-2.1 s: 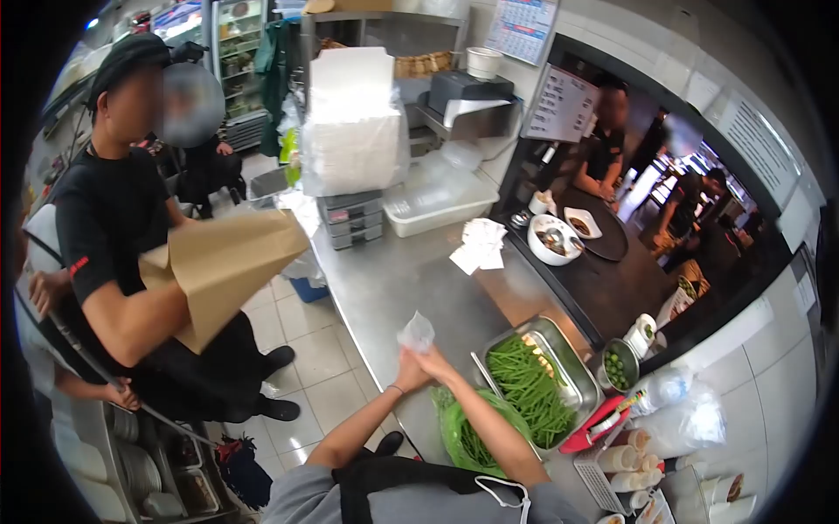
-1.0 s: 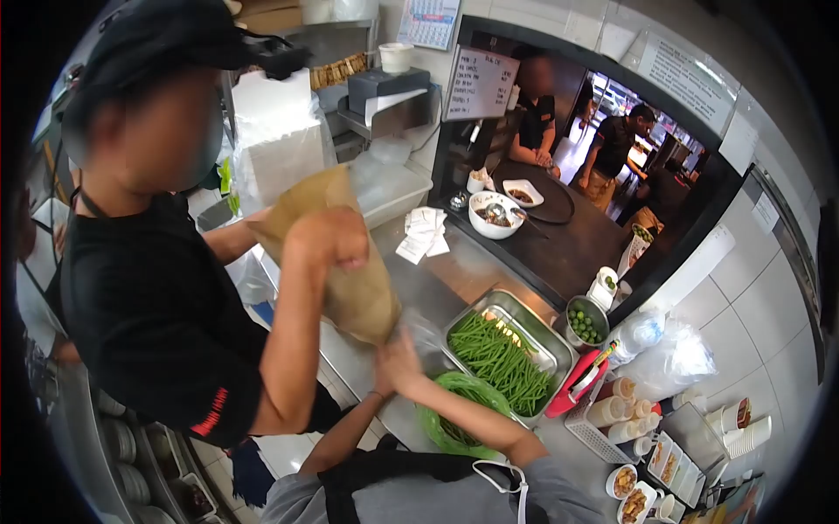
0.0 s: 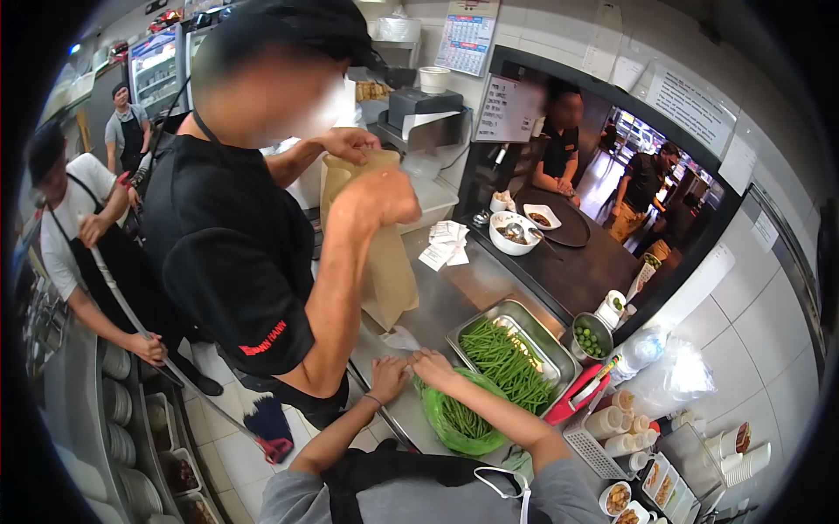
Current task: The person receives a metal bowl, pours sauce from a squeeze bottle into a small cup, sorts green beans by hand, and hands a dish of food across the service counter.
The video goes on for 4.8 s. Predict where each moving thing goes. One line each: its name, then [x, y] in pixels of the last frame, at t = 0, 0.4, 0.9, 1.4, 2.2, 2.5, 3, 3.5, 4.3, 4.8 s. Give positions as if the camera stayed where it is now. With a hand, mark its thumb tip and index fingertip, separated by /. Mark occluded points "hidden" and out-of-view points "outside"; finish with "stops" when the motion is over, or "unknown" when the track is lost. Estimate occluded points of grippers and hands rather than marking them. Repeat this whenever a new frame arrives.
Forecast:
small clear plastic pouch: [400, 342] [414, 375] [451, 402] [464, 420] [482, 365] [457, 362] [431, 383] [425, 388] [401, 427] [398, 382]
left hand: [405, 371]/[406, 363] [405, 379]/[401, 376] [439, 397]/[441, 394] [459, 425]/[462, 418] [454, 375]/[454, 370] [441, 380]/[443, 377] [424, 393]/[430, 393] [427, 405]/[427, 398] [360, 463]/[359, 446] [361, 506]/[363, 494]
right hand: [417, 364]/[414, 358] [426, 368]/[432, 362] [437, 435]/[434, 443] [491, 393]/[483, 406] [452, 381]/[465, 378] [446, 383]/[462, 375] [439, 395]/[432, 385] [431, 417]/[428, 406] [417, 410]/[411, 405] [445, 351]/[453, 333]

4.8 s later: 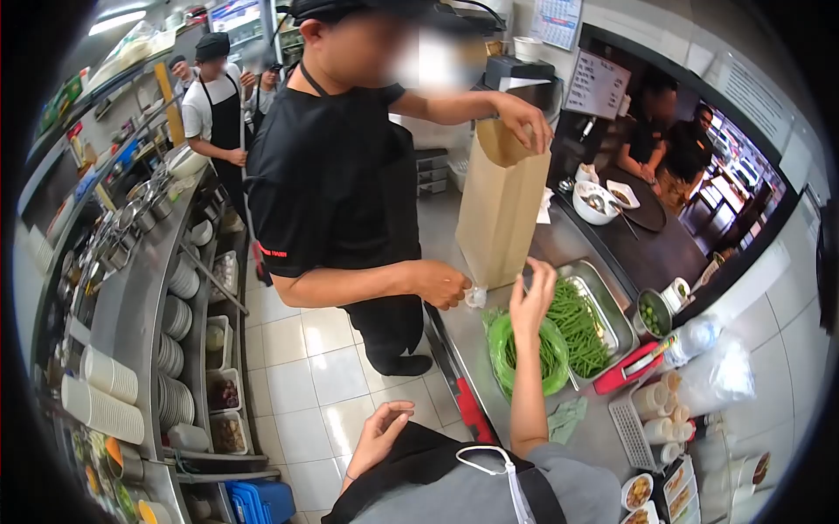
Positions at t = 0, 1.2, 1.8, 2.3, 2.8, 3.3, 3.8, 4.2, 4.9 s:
handful of green beans: hidden hidden hidden [523, 405] [527, 361] [509, 376] [477, 384] [517, 351] [515, 339]
left hand: [408, 416]/[412, 405] [420, 456]/[432, 450] [514, 373]/[531, 361] [517, 406]/[519, 399] [527, 354]/[530, 353] [508, 367]/[512, 367] [478, 359]/[489, 361] [528, 351]/[532, 347] [528, 332]/[531, 331]
right hand: [522, 275]/[532, 258] [553, 358]/[551, 357] [531, 371]/[533, 364] [547, 401]/[549, 398] [544, 362]/[538, 356] [528, 393]/[522, 395] [525, 346]/[528, 343] [544, 350]/[544, 348] [533, 372]/[535, 378]

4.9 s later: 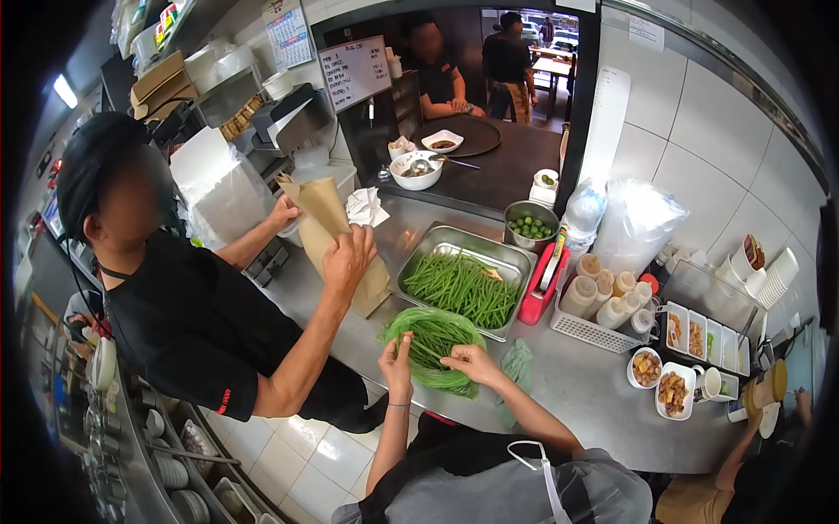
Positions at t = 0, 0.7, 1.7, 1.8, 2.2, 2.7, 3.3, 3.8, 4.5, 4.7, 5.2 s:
handful of green beans: [400, 348] [445, 360] [404, 357] [404, 356] [413, 362] [401, 377] [434, 343] [399, 349] [390, 349] [408, 351] [417, 355]
left hand: [406, 334]/[410, 331] [450, 360]/[452, 365] [404, 345]/[404, 339] [406, 343]/[406, 338] [397, 350]/[403, 346] [400, 363]/[399, 358] [445, 340]/[443, 336] [406, 333]/[408, 334] [393, 344]/[393, 338] [418, 351]/[415, 343] [430, 354]/[417, 357]
right hand: [442, 360]/[450, 363] [462, 351]/[465, 348] [455, 348]/[450, 338] [447, 357]/[440, 352] [478, 331]/[480, 330] [448, 343]/[451, 339] [451, 325]/[451, 324] [438, 343]/[441, 345] [422, 340]/[423, 333] [418, 343]/[416, 335] [424, 337]/[425, 331]

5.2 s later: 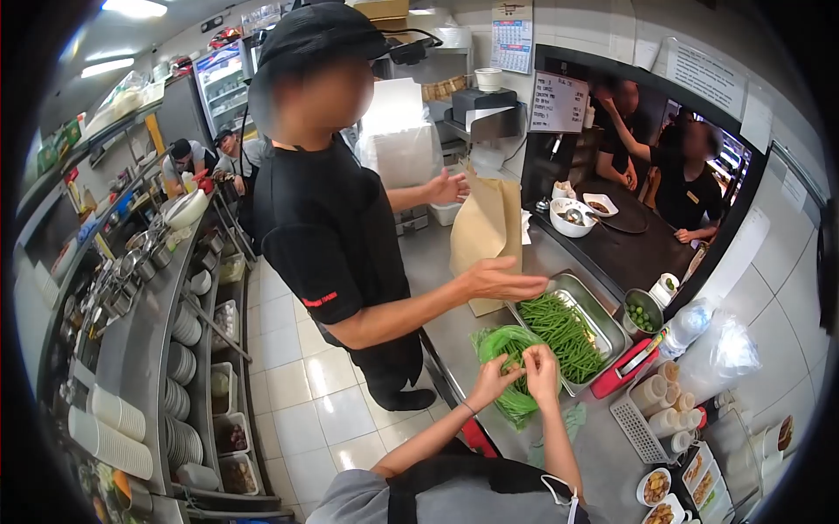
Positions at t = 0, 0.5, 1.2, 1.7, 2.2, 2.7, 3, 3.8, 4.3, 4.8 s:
handful of green beans: [511, 365] [498, 364] [495, 370] [508, 368] [496, 361] [491, 357] [494, 357] [494, 374] [503, 367] [511, 357]
left hand: [523, 370]/[510, 366] [507, 357]/[506, 353] [498, 356]/[504, 349] [518, 364]/[512, 360] [512, 356]/[514, 359] [501, 348]/[504, 350] [496, 346]/[500, 352] [499, 348]/[503, 355] [515, 365]/[516, 359] [519, 352]/[519, 354]
right hand: [525, 354]/[530, 349] [514, 370]/[509, 367] [519, 373]/[523, 369] [538, 359]/[537, 359] [533, 362]/[535, 369] [519, 368]/[520, 374] [517, 372]/[518, 376] [521, 369]/[528, 360] [529, 374]/[534, 371] [535, 360]/[532, 357]

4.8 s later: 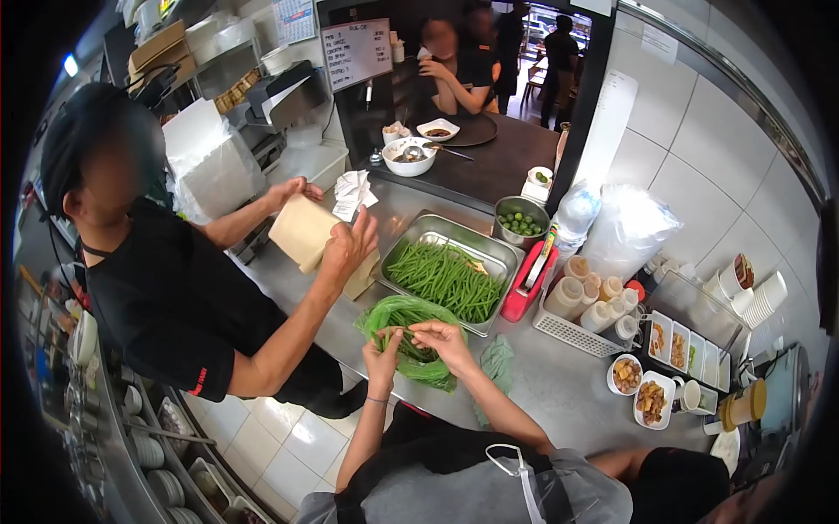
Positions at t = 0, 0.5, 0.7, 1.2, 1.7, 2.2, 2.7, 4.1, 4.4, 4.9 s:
green plastic bag of green beans: [412, 337] [412, 337] [412, 337] [412, 337] [412, 337] [417, 340] [452, 368] stops
handful of green beans: [392, 337] [393, 344] [401, 350] [400, 366] [283, 294] hidden hidden [424, 363] [426, 356] [414, 360]
left hand: [397, 328]/[400, 329] [403, 335]/[404, 337] [414, 344]/[411, 342] [407, 340]/[413, 345] [284, 266]/[293, 249] [395, 340]/[390, 314] [430, 393]/[423, 362] [412, 346]/[423, 348] [404, 345]/[416, 347] [397, 351]/[405, 344]
right hand: [418, 328]/[414, 326] [421, 337]/[411, 320] [423, 342]/[416, 337] [422, 334]/[419, 332] [425, 356]/[423, 349] [430, 362]/[429, 330] [465, 388]/[465, 358] [443, 369]/[436, 362] [460, 360]/[455, 356] [459, 362]/[460, 365]

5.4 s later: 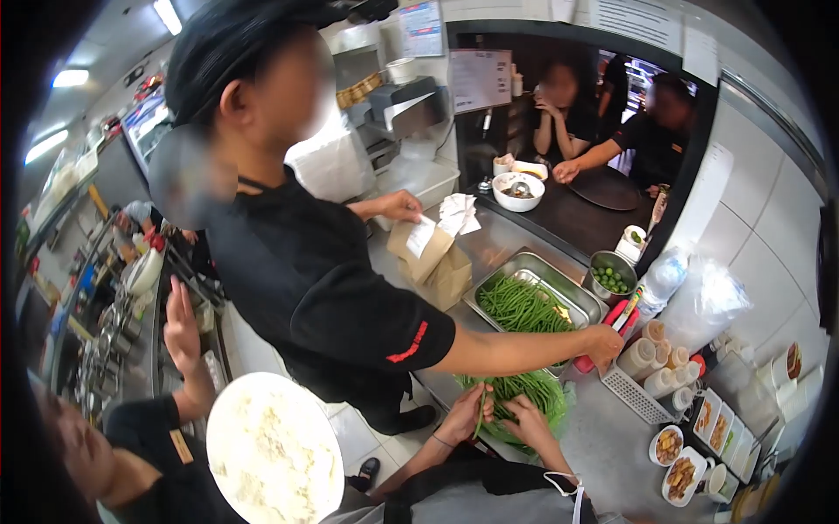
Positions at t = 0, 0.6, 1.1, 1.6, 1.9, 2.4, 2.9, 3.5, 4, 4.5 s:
handful of green beans: [481, 407] [505, 409] [530, 413] [527, 408] [517, 412] [489, 395] [489, 382] [502, 392] [503, 402] [514, 403]
left hand: [482, 383]/[492, 389] [514, 408]/[515, 399] [531, 419]/[531, 412] [535, 408]/[530, 407] [529, 414]/[520, 418] [509, 384]/[504, 389] [493, 374]/[494, 379] [512, 389]/[516, 384] [513, 402]/[513, 394] [523, 402]/[521, 393]
right hand: [510, 412]/[507, 403] [519, 406]/[520, 405] [544, 418]/[546, 415] [548, 398]/[546, 400] [550, 401]/[550, 396] [526, 395]/[526, 394] [532, 398]/[534, 394] [515, 413]/[520, 408] [540, 408]/[541, 407] [532, 408]/[534, 397]

